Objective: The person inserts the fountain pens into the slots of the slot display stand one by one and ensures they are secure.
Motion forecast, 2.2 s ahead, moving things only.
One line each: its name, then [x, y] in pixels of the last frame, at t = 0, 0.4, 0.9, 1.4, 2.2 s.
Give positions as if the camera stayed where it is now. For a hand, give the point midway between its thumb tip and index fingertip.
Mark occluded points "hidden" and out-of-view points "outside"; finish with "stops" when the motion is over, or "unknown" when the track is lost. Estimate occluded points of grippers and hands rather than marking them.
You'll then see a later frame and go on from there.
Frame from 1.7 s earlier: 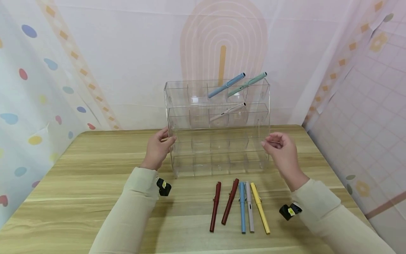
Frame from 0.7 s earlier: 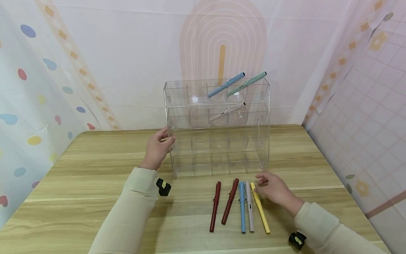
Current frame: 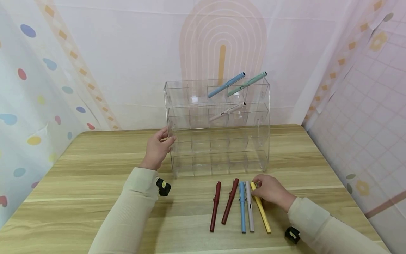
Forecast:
yellow fountain pen: [261, 207] [262, 207] [265, 197] [265, 173] [263, 130]
right hand: [243, 188] [244, 187] [249, 175] [254, 152] [262, 113]

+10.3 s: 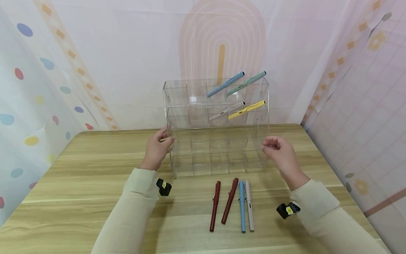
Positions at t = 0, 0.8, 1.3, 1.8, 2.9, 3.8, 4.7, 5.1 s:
light gray fountain pen: [249, 206] [249, 206] [249, 206] [251, 205] [256, 199] [255, 165] [247, 138] [244, 133]
right hand: [253, 143] [238, 178] [235, 186] [234, 187] [243, 175] [254, 147] [255, 129] [252, 126]

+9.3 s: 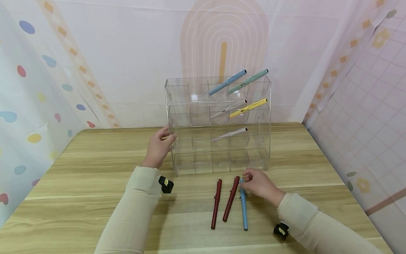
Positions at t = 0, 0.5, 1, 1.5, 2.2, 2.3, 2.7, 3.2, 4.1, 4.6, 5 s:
light blue fountain pen: [244, 205] [244, 205] [247, 205] [250, 202] [254, 179] [256, 174] [260, 161] [267, 142] [267, 126] [258, 128] [253, 130]
right hand: [231, 180] [230, 183] [230, 185] [234, 180] [246, 155] [249, 151] [258, 141] [270, 128] [274, 119] [264, 123] [257, 126]

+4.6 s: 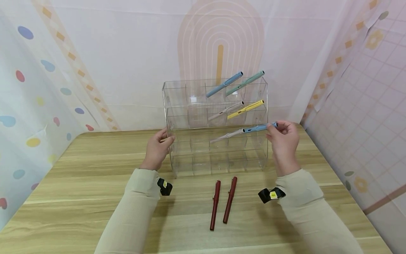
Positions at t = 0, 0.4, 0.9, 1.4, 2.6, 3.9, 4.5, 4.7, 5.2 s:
light blue fountain pen: [256, 129] [251, 131] [247, 134] stops
right hand: [262, 124] [255, 127] [250, 128] [248, 129] [253, 139] [224, 177] [221, 182] stops

